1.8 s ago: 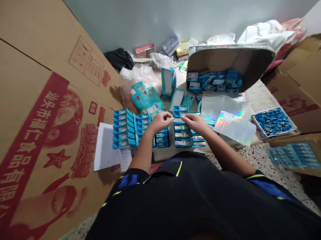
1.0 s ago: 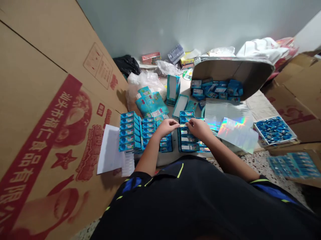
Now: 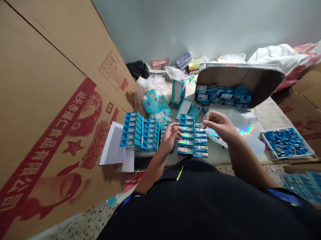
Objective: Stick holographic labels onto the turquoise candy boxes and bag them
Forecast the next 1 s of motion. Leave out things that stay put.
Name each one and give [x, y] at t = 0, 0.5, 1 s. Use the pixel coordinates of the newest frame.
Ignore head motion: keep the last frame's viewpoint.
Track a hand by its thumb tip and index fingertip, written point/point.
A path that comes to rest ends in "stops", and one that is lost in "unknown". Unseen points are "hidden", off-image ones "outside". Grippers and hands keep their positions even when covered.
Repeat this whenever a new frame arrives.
small holographic label: [200, 125] [186, 123] [183, 119]
left hand: [176, 127]/[179, 125] [183, 122]/[182, 125] [178, 117]/[179, 113]
right hand: [202, 121]/[207, 122] [188, 121]/[195, 119] [188, 117]/[193, 115]

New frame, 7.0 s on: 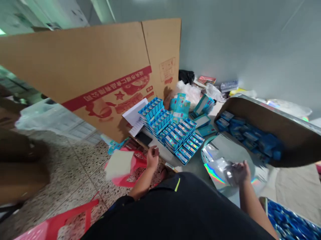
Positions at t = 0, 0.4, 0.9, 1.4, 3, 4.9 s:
holographic label sheet: [223, 172] [222, 173] [222, 173] [222, 173] [222, 173] [228, 178]
small holographic label: hidden [219, 135] [188, 118] [187, 113] [188, 126] hidden
left hand: [157, 148]/[157, 147] [187, 134]/[184, 122] [183, 114]/[191, 116] [184, 110]/[186, 113] [182, 124]/[179, 124] [162, 132]/[152, 125]
right hand: [246, 157]/[244, 167] [222, 135]/[224, 139] [193, 118]/[194, 119] [188, 110]/[191, 112] [191, 121]/[196, 120] [209, 172]/[208, 173]

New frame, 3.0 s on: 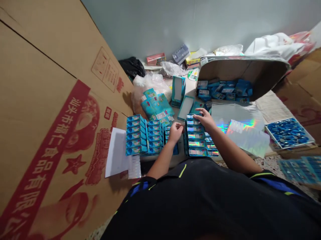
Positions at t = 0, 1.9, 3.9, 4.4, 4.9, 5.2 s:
holographic label sheet: [247, 139] [250, 135] [269, 133] [259, 134] [259, 134] [251, 132]
banded pack of turquoise candy boxes: [154, 136] [158, 139] hidden [219, 129] [210, 129] [215, 126]
left hand: [185, 124]/[182, 126] [172, 148]/[155, 152] unknown
right hand: [194, 115]/[195, 110] [239, 145]/[236, 145] [292, 134]/[249, 121] [232, 127]/[219, 120] [228, 125]/[222, 124] [256, 122]/[251, 118]

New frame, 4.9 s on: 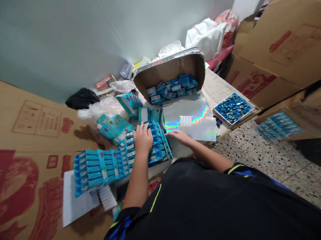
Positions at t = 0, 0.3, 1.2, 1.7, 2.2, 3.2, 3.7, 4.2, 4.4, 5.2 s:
holographic label sheet: [197, 128] [197, 128] [205, 124] [202, 125] [200, 128] stops
small holographic label: hidden hidden hidden hidden [192, 122] [187, 130] [171, 148] [163, 156] [162, 157] [160, 159]
left hand: [148, 130]/[148, 124] [151, 136]/[155, 127] [193, 124]/[190, 118] [191, 126]/[192, 122] [189, 126]/[192, 126] [194, 134]/[193, 134] [166, 144]/[168, 142] [158, 153]/[158, 152] [157, 156]/[150, 153] [154, 158]/[147, 156]
right hand: [169, 132]/[168, 131] [199, 117]/[196, 113] [195, 124]/[195, 124] [201, 127]/[197, 122] [195, 122]/[194, 119] [194, 130]/[191, 137] [178, 151]/[167, 141] [167, 157]/[161, 149] [166, 158]/[162, 151] [163, 158]/[158, 144]

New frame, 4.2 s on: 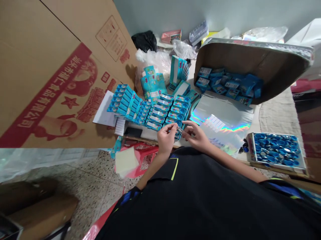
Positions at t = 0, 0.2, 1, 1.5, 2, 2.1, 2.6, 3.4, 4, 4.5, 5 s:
holographic label sheet: [221, 133] [221, 133] [221, 133] [212, 132] [213, 129] [216, 129] [220, 131] stops
small holographic label: [179, 129] [177, 130] [173, 129] [172, 125] [172, 125] [172, 125] [172, 125] hidden hidden hidden hidden
small holographic label: hidden hidden hidden hidden hidden hidden hidden [194, 124] [182, 123] [177, 124] [175, 122]
left hand: [177, 124]/[176, 123] [174, 125]/[170, 119] [169, 125]/[165, 119] [163, 125]/[163, 128] [191, 120]/[193, 121] [210, 125]/[216, 123] [214, 133]/[215, 122] [199, 136]/[198, 126] [182, 120]/[181, 119] [174, 119]/[173, 120] [176, 121]/[177, 119]
right hand: [182, 132]/[181, 123] [180, 133]/[180, 125] [177, 130]/[179, 118] [211, 124]/[214, 128] [224, 126]/[224, 125] [224, 126]/[222, 125] [225, 135]/[227, 142] [197, 122]/[193, 130] [184, 126]/[185, 121] [181, 124]/[186, 123] [198, 123]/[202, 125]

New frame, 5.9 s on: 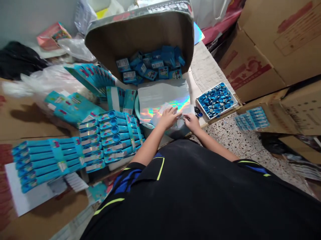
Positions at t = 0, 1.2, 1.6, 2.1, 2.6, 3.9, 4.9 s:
holographic label sheet: [178, 120] [168, 121] [168, 121] [163, 120] [174, 118] [170, 119] [170, 119]
small holographic label: [181, 117] [117, 138] [116, 142] [115, 141] [115, 141] hidden hidden
left hand: [177, 119]/[182, 114] [112, 138]/[115, 141] [112, 142]/[113, 146] [102, 143]/[107, 136] [177, 109]/[181, 104] [109, 134]/[111, 135] [108, 135]/[96, 129]
right hand: [184, 119]/[181, 117] [119, 139]/[122, 138] [120, 141]/[119, 134] [163, 118]/[167, 117] [182, 111]/[181, 109] [114, 134]/[119, 136] [122, 133]/[132, 124]

